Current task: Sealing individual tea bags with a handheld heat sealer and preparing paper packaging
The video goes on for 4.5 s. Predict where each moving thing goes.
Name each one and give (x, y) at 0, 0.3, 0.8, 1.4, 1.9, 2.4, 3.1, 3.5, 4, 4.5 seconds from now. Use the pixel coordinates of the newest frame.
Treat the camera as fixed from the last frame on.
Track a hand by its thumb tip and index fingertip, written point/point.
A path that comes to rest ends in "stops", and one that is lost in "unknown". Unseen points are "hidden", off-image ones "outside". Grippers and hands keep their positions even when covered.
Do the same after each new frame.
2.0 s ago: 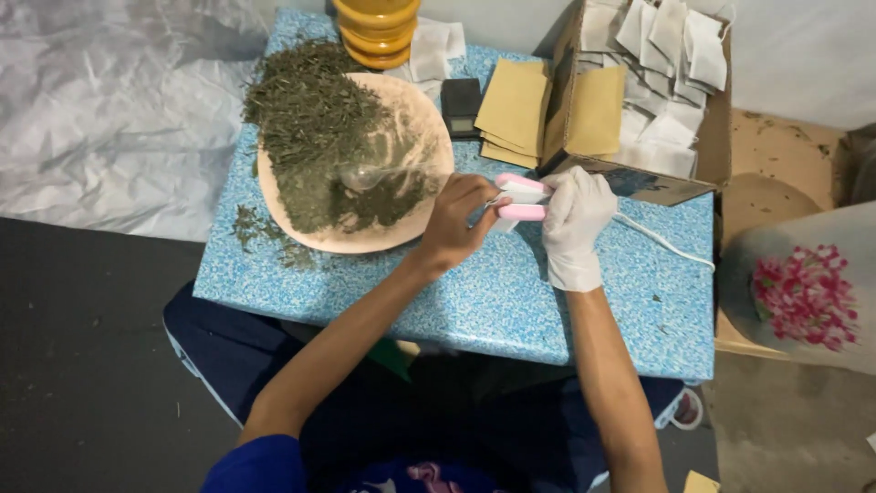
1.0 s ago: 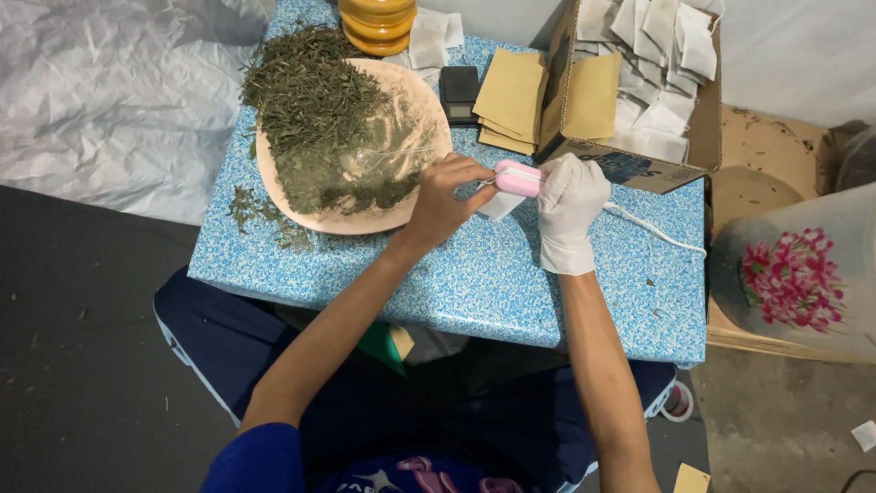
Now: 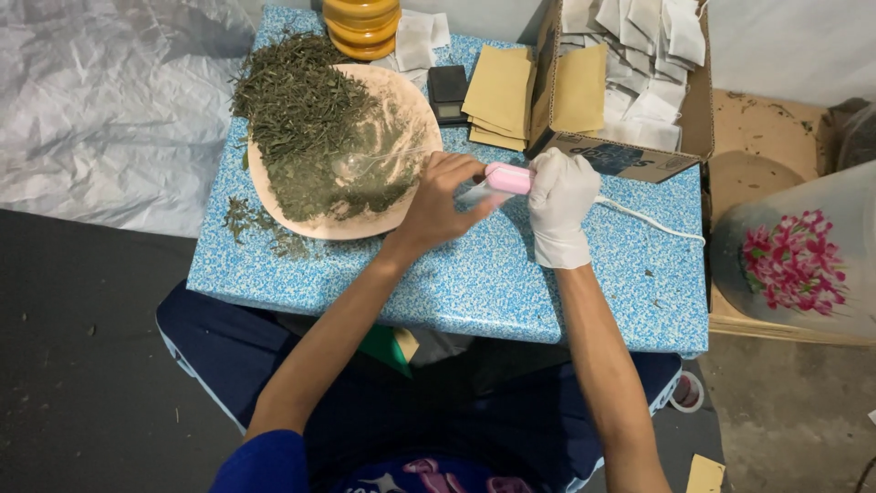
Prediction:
pink handheld heat sealer: (517, 179) (501, 189) (501, 188) (513, 181) (517, 178) (518, 176) (544, 157) (531, 166) (535, 161) (520, 164)
white tea bag: (485, 199) (475, 202) (481, 204) (494, 197) (495, 193) (488, 189) (469, 161) (469, 157) (473, 158) (487, 179)
left hand: (505, 199)/(495, 180) (507, 203)/(499, 181) (504, 198)/(495, 185) (496, 189)/(486, 194) (503, 186)/(492, 193) (495, 176)/(494, 186) (461, 157)/(462, 166) (463, 153)/(463, 166) (468, 158)/(469, 168) (492, 176)/(488, 183)
right hand: (542, 163)/(538, 175) (521, 171)/(524, 184) (513, 176)/(530, 186) (535, 167)/(536, 178) (524, 166)/(542, 173) (534, 163)/(543, 172) (565, 151)/(567, 160) (490, 197)/(535, 139) (492, 183)/(533, 147) (529, 167)/(541, 160)

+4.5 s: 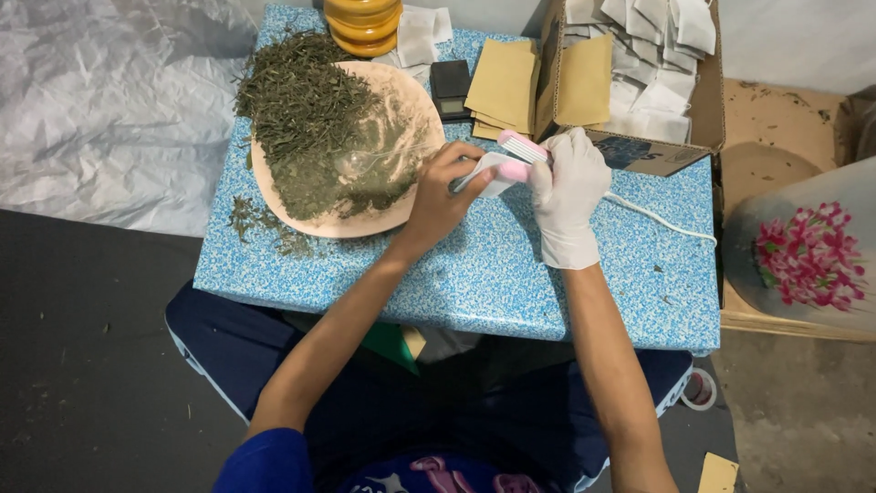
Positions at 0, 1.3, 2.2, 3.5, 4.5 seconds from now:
pink handheld heat sealer: (524, 159) (509, 174) (507, 177) (519, 185) (530, 178)
white tea bag: (490, 174) (481, 187) (475, 191) (483, 201) (503, 194)
left hand: (495, 171)/(491, 178) (509, 197)/(506, 158) (510, 191)/(504, 169) (521, 201)/(512, 175) (505, 186)/(490, 193)
right hand: (533, 161)/(545, 154) (533, 157)/(531, 169) (527, 173)/(535, 176) (557, 150)/(545, 178) (567, 147)/(552, 171)

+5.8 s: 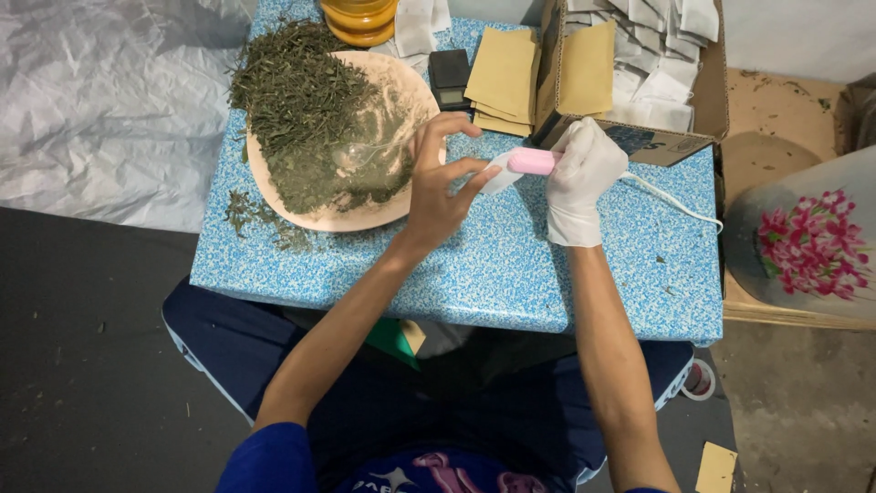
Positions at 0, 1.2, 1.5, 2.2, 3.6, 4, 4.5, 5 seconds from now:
pink handheld heat sealer: (539, 162) (555, 161) (549, 166) (544, 164) (529, 166) (527, 171) stops
left hand: (499, 166)/(491, 173) (486, 158)/(478, 159) (486, 167)/(481, 164) (484, 160)/(475, 159) (503, 174)/(502, 168) (503, 176)/(500, 176) stops
right hand: (576, 130)/(562, 156) (606, 133)/(569, 154) (598, 134)/(563, 159) (593, 137)/(559, 159) (577, 148)/(544, 156) (568, 146)/(540, 159) (562, 147)/(543, 164) (564, 143)/(545, 165)

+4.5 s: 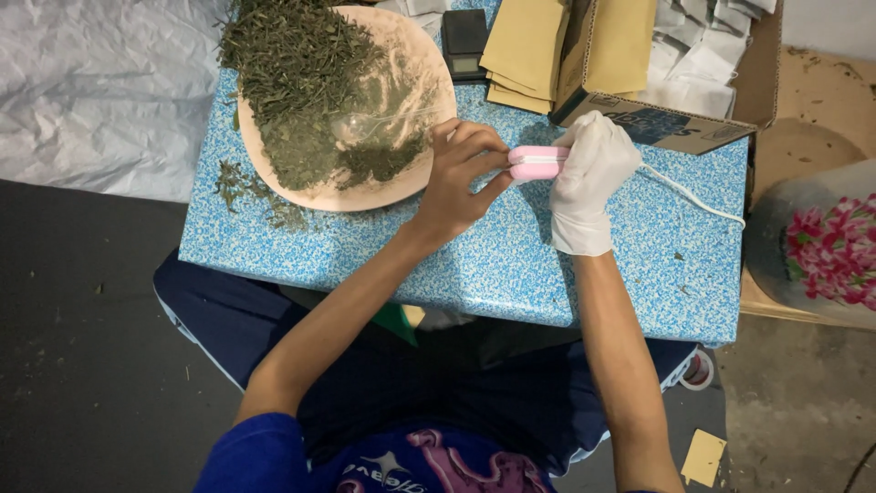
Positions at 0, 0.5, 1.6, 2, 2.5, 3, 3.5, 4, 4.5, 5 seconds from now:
pink handheld heat sealer: (543, 163) (545, 161) (547, 154) (550, 154) (549, 153) (551, 151) (559, 149) (563, 149) (568, 148) (593, 147)
white tea bag: (523, 162) (520, 176) (514, 169) (512, 171) (511, 168) (512, 164) (513, 160) (513, 156) (512, 154) (482, 132)
left hand: (518, 167)/(515, 165) (519, 166)/(510, 168) (519, 164)/(500, 167) (517, 163)/(500, 168) (517, 164)/(499, 170) (518, 160)/(501, 163) (518, 154)/(502, 159) (511, 146)/(494, 154) (506, 146)/(488, 153) (469, 122)/(451, 136)
right hand: (585, 135)/(562, 150) (588, 131)/(564, 152) (590, 124)/(566, 144) (592, 123)/(569, 144) (594, 122)/(568, 145) (603, 120)/(571, 145) (611, 114)/(578, 143) (619, 115)/(586, 144) (618, 115)/(589, 144) (620, 111)/(610, 138)

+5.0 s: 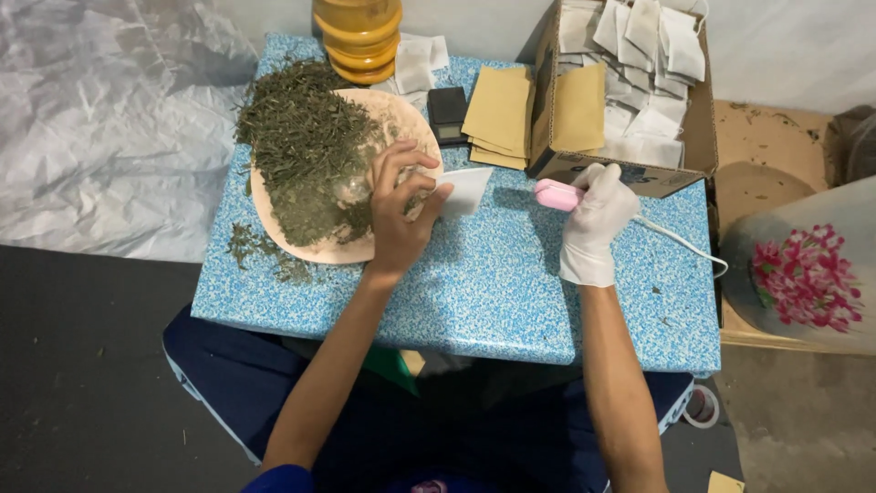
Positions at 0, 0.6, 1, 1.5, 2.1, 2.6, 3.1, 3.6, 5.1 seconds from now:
pink handheld heat sealer: (564, 197) (529, 206) (523, 211) (521, 213) (526, 212) (529, 208) (546, 201) (599, 186) (538, 240)
white tea bag: (464, 190) (496, 216) (500, 227) (500, 227) (498, 227) (499, 223) (496, 215) (484, 210) (478, 235)
left hand: (452, 183)/(437, 194) (492, 211)/(479, 214) (499, 218)/(488, 218) (500, 217)/(488, 217) (503, 226)/(483, 228) (500, 221)/(481, 226) (489, 213)/(475, 217) (479, 200)/(472, 209) (487, 214)/(488, 194)
right hand: (583, 166)/(578, 189) (568, 183)/(548, 194) (554, 189)/(535, 200) (537, 191)/(535, 202) (535, 197)/(545, 205) (526, 193)/(544, 200) (560, 180)/(570, 188) (636, 162)/(583, 180) (539, 185)/(545, 195)

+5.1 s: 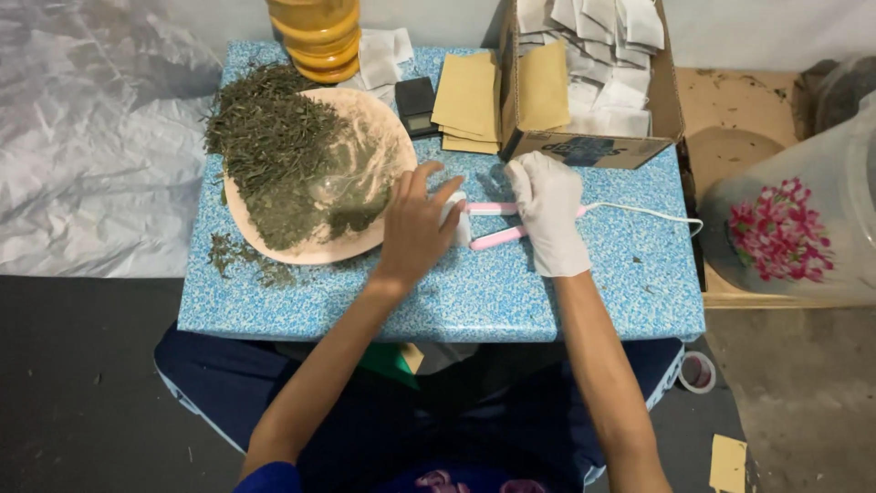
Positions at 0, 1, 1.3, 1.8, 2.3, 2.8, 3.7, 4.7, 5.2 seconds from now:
tan paper envelope: (467, 95) (467, 95) (466, 83) (471, 66) (466, 49) (478, 115) (454, 181) (454, 170) (450, 175)
left hand: (462, 199)/(461, 179) (456, 120)/(442, 98) (459, 121)/(446, 105) (454, 111)/(455, 99) (439, 97)/(441, 88) (428, 131)/(423, 123) (400, 167)/(406, 157) (496, 199)/(465, 214) (478, 192)/(458, 220)
right hand: (509, 165)/(517, 176) (457, 145)/(467, 91) (457, 143)/(465, 88) (461, 137)/(467, 85) (462, 145)/(454, 96) (483, 157)/(462, 146) (509, 193)/(492, 191) (481, 204)/(476, 207) (462, 221)/(467, 207)

